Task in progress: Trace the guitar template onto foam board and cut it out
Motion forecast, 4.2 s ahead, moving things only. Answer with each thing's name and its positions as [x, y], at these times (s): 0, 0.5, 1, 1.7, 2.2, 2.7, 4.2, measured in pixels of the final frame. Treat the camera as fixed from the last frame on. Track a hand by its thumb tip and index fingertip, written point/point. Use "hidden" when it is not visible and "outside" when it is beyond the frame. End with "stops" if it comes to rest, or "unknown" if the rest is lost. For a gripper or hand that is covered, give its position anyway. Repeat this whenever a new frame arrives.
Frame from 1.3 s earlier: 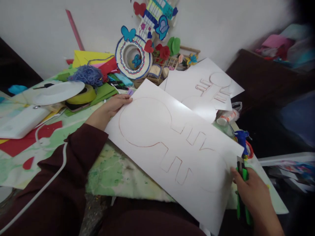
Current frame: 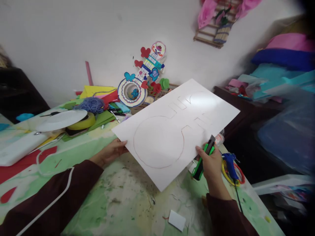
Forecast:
white foam board with traced guitar outline: [177, 128] [168, 139] [151, 144] [145, 157] [140, 156] stops
green and black utility knife: [204, 158] [212, 140] [181, 112] [175, 162] [173, 180] [172, 180] hidden
right hand: [197, 146]/[204, 146] [200, 137]/[205, 131] [173, 118]/[168, 111] [160, 150]/[164, 154] [162, 168]/[165, 175] [156, 161]/[159, 168] unknown

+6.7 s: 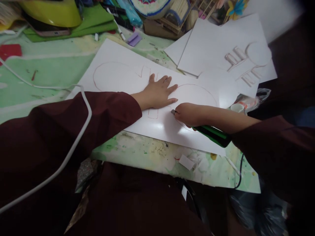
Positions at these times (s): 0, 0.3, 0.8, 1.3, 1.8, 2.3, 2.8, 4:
white foam board with traced guitar outline: [155, 95] [155, 95] [155, 95] [155, 95] [155, 95] [155, 95] [155, 95] [198, 63]
green and black utility knife: [204, 130] [205, 132] [206, 137] [207, 142] [203, 146] [202, 149] [205, 154] [291, 138]

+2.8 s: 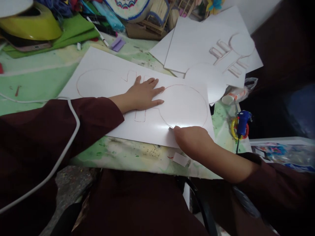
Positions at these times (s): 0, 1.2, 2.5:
white foam board with traced guitar outline: [142, 98] [177, 61] [162, 86]
green and black utility knife: [198, 149] [275, 124] [178, 137]
left hand: [163, 102]/[165, 89] [184, 60]/[196, 31] [157, 78]/[156, 68]
right hand: [185, 140]/[180, 138] [263, 112]/[272, 116] [161, 109]/[163, 116]

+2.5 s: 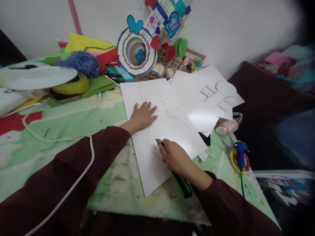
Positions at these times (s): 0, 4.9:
green and black utility knife: [177, 174] [175, 160]
right hand: [161, 145]/[163, 152] [151, 146]/[153, 149]

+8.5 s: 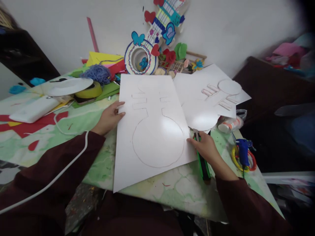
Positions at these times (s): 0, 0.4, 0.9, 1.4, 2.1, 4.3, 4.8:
white foam board with traced guitar outline: [152, 118] [168, 117] [188, 128] [173, 114] stops
green and black utility knife: [202, 157] [203, 184] [197, 196] [172, 167] [161, 143] hidden hidden
left hand: [124, 112]/[124, 101] [148, 92]/[153, 83] [173, 109]/[179, 104] [154, 119]/[158, 112] [150, 111]/[153, 105] stops
right hand: [190, 138]/[194, 139] [186, 159]/[190, 162] [179, 177]/[181, 177] [155, 143]/[158, 151] [144, 126]/[148, 132] unknown

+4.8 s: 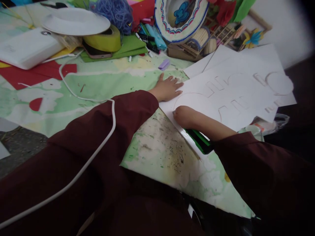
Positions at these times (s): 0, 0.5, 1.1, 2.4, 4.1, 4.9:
green and black utility knife: hidden [198, 145] [230, 176] [199, 150] [205, 161] [223, 197]

